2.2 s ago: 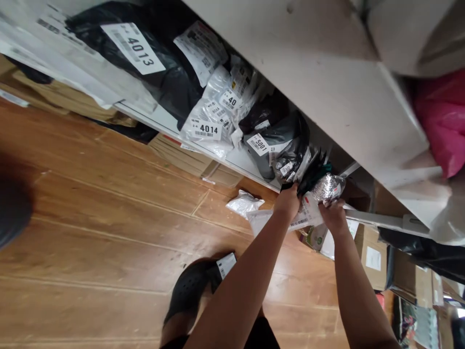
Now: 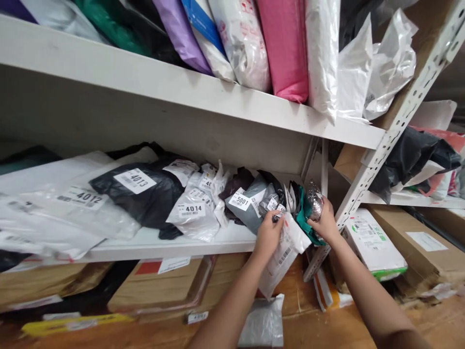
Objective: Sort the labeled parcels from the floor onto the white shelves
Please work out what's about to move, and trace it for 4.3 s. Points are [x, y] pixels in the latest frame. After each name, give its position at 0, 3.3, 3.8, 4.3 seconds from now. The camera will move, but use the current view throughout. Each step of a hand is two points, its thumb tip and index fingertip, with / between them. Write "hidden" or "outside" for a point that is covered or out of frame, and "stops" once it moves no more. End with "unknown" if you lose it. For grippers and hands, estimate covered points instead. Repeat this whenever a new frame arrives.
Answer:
silver foil bubble mailer: [315, 205] [323, 208] stops
flat white mailer: [283, 254] outside hidden hidden
small white plastic parcel: [263, 323] [281, 341] [282, 347] outside
left hand: [284, 214]/[281, 213] outside/[276, 341] unknown
right hand: [308, 220]/[319, 195] [284, 320]/[291, 328] unknown

